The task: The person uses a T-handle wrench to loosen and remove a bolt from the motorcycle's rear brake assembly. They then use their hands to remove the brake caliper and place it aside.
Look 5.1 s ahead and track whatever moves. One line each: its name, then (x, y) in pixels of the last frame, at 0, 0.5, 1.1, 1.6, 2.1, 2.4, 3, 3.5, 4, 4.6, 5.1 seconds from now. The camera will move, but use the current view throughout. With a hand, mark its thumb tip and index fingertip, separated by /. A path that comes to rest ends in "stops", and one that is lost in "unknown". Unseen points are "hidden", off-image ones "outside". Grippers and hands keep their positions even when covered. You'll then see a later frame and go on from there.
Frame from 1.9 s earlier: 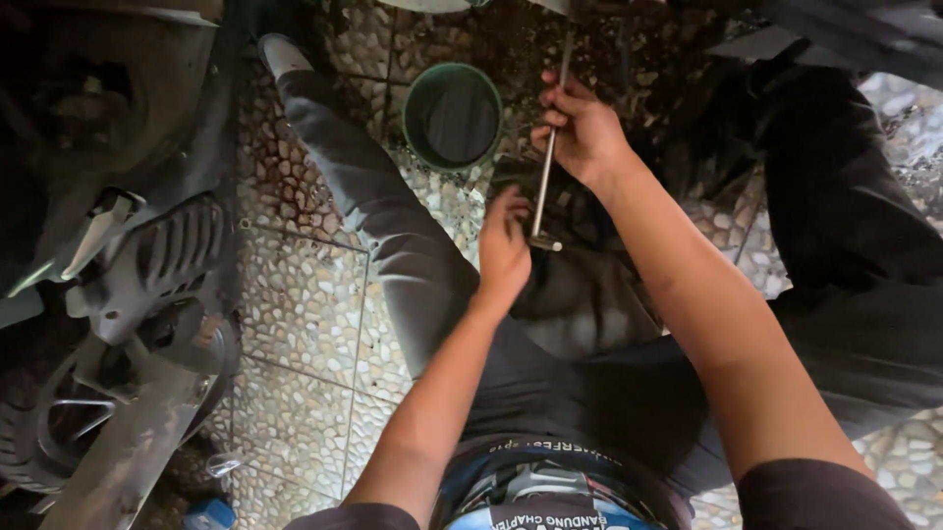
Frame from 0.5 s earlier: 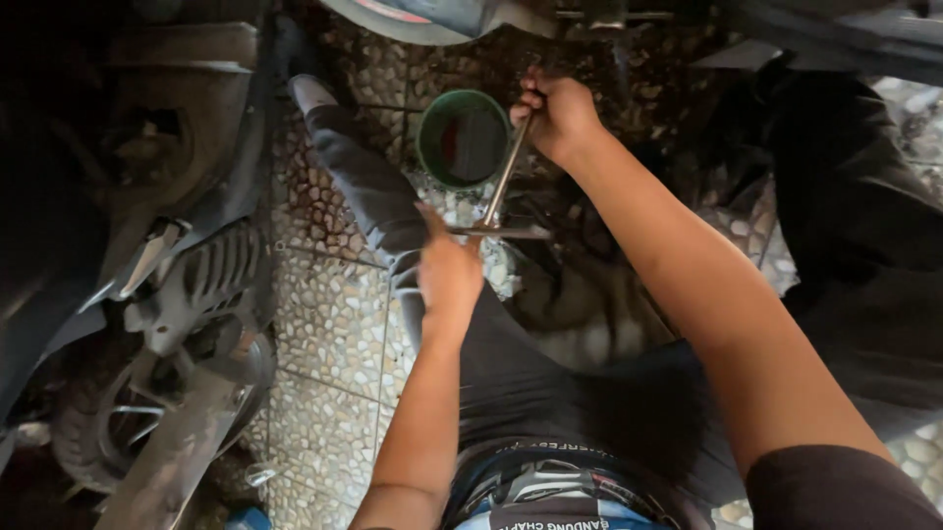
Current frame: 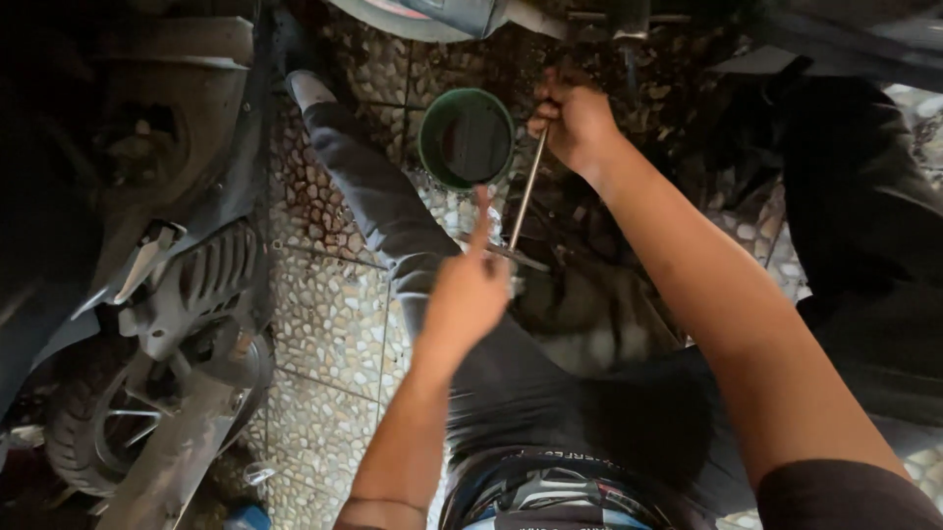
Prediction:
left hand: (504, 261)/(484, 185) (542, 258)/(535, 231) (502, 250)/(494, 195) (503, 268)/(493, 253) (492, 262)/(484, 244) (491, 260)/(489, 243) (493, 260)/(491, 244) (494, 262)/(493, 247) (490, 253)/(488, 240) (500, 263)/(496, 247) (492, 256)/(485, 241)
right hand: (546, 83)/(549, 75) (549, 76)/(539, 73) (554, 70)/(550, 73) (550, 72)/(538, 75) (554, 64)/(541, 68) (558, 63)/(544, 68) (559, 62)/(536, 69) (559, 65)/(538, 71) (562, 73)/(548, 83) (558, 60)/(538, 69) (555, 52)/(534, 62)

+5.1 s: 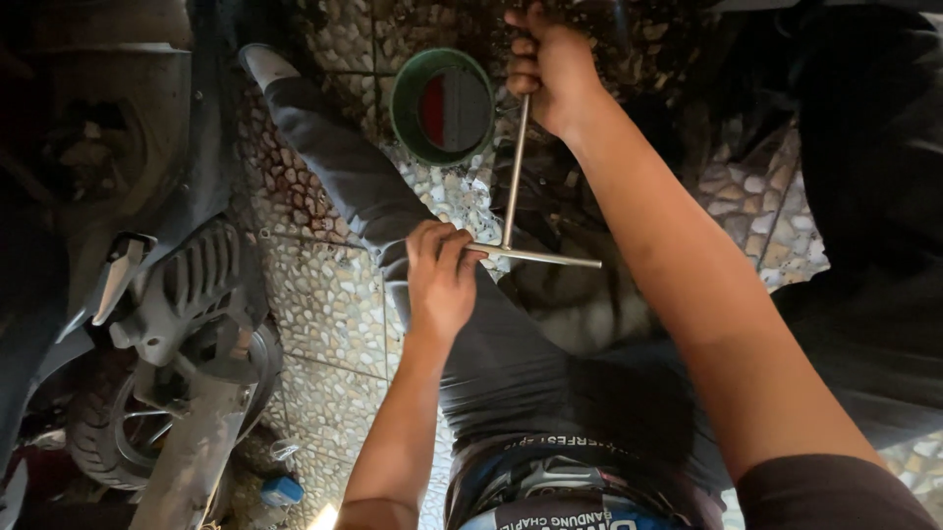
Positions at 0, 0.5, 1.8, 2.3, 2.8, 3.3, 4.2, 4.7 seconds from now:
metal T-handle socket wrench: (522, 132) (522, 143) (531, 144) (520, 143) (523, 139) (522, 135) (538, 138) (543, 137)
left hand: (481, 249)/(472, 236) (486, 252)/(475, 200) (601, 313)/(622, 240) (517, 287)/(524, 274) (461, 267)/(434, 194) (565, 292)/(580, 238) (588, 290)/(601, 250) (538, 259)/(523, 211)
right hand: (536, 6)/(512, 20) (540, 33)/(530, 43) (542, 20)/(542, 34) (542, 13)/(537, 28) (541, 11)/(535, 30) (543, 10)/(542, 27) (536, 15)/(543, 32) (546, 21)/(538, 33)

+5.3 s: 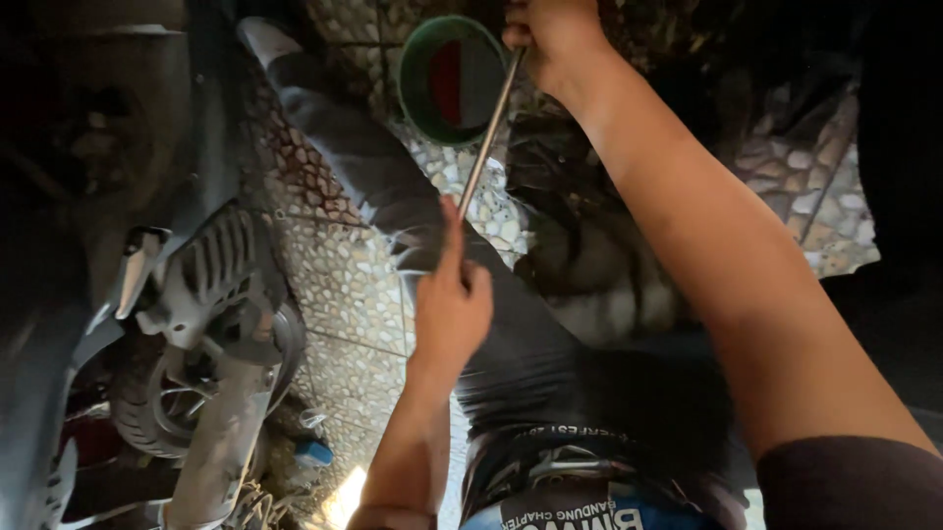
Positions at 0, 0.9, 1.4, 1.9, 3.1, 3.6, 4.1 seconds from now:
metal T-handle socket wrench: (498, 110) (601, 161) (514, 179) (626, 151) hidden hidden hidden
left hand: (489, 269)/(459, 200) (482, 272)/(474, 266) (398, 284)/(390, 269) (601, 101)/(601, 84) outside outside outside
right hand: outside (651, 42)/(648, 60) (578, 61)/(575, 71) (684, 116)/(658, 140) (566, 166)/(566, 152) (567, 166)/(564, 153) (579, 139)/(576, 128)

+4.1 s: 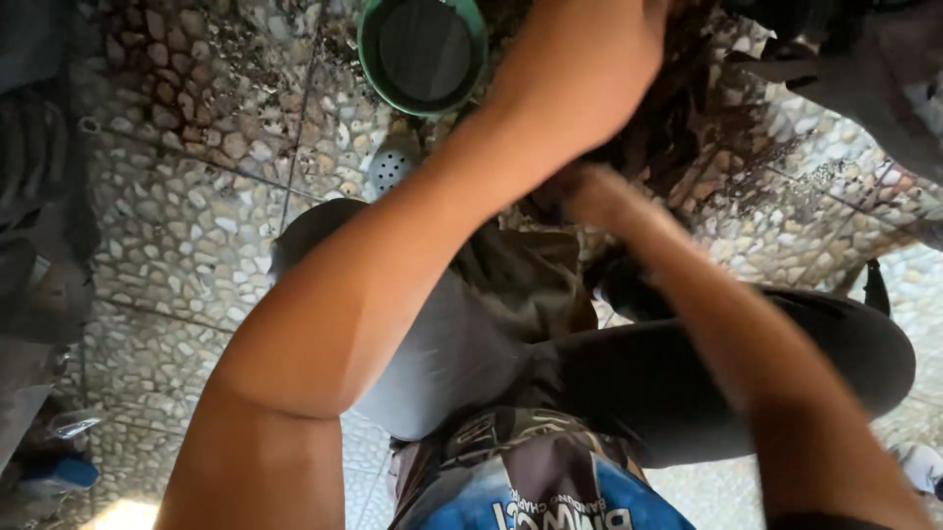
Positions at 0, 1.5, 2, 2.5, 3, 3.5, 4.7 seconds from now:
left hand: outside (580, 10)/(581, 4) (563, 8)/(576, 12) outside/(591, 3) outside (576, 4)/(589, 13) (592, 14)/(588, 43)
right hand: (556, 194)/(550, 183) (640, 234)/(641, 228) (646, 232)/(643, 224) (646, 230)/(649, 223) (638, 231)/(642, 221) (636, 232)/(642, 222) (638, 219)/(638, 203)

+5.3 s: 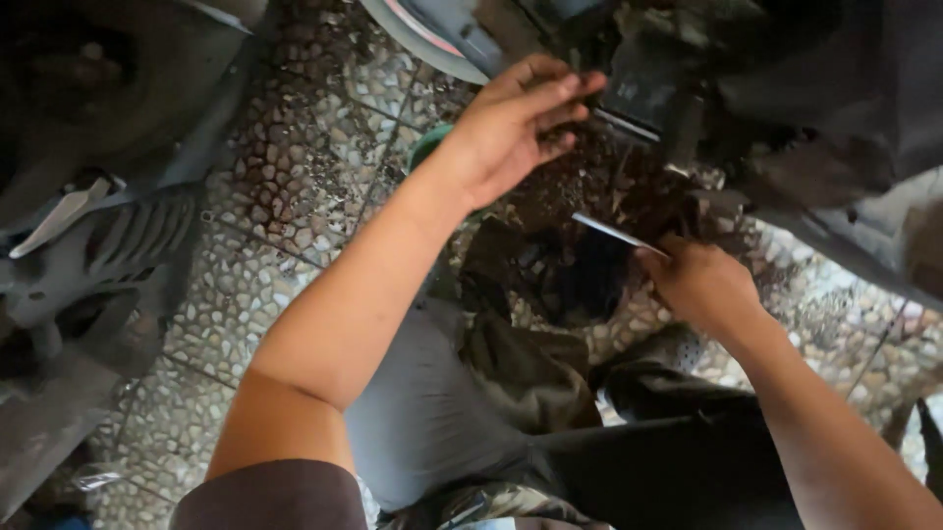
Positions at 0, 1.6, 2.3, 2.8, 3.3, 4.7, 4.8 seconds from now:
metal T-handle socket wrench: (625, 237) (690, 163) (657, 165) (673, 207) (734, 198) hidden hidden
small dark bolt: hidden (487, 30) (505, 51) (530, 123) (584, 269) (644, 125) (649, 137)
left hand: (562, 85)/(562, 79) (484, 47)/(507, 39) (507, 77)/(521, 63) (552, 146)/(541, 138) (596, 288)/(577, 273) (644, 137)/(643, 106) (651, 152)/(654, 124)

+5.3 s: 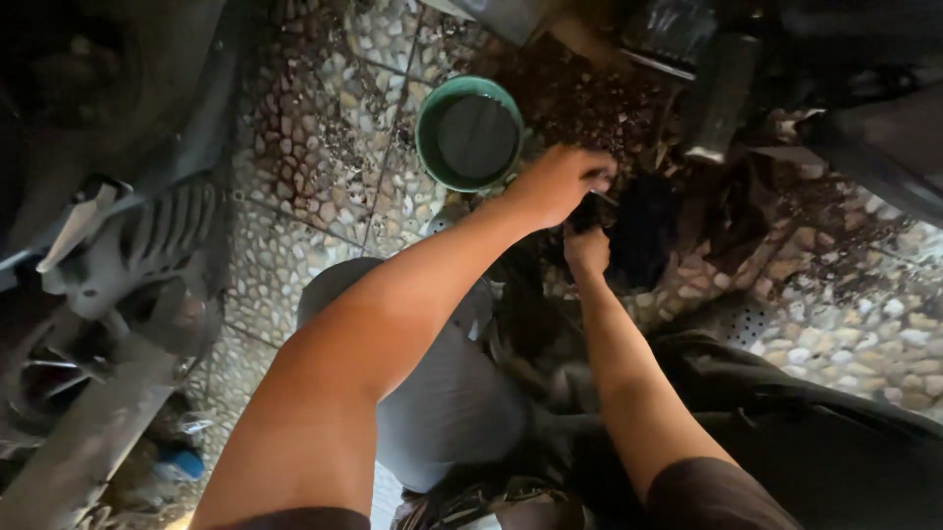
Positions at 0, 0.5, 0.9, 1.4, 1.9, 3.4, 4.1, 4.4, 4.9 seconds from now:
brown-handled cleaning brush: hidden hidden (677, 229) (690, 211) (667, 205) (641, 185) (644, 188) (670, 189) (642, 195)
left hand: (609, 179)/(614, 172) (610, 180)/(613, 169) (604, 183)/(609, 168) (605, 166)/(608, 147) (607, 175)/(618, 160) (602, 178)/(612, 163) (603, 176)/(613, 163) (610, 179)/(616, 163) (611, 171)/(620, 158)
right hand: (565, 222)/(589, 226) (572, 235)/(574, 247) (660, 221)/(653, 217) (670, 205)/(678, 187) (644, 200)/(650, 187) (630, 194)/(634, 178) (634, 193)/(640, 176) (657, 188)/(668, 174) (622, 195)/(628, 186)

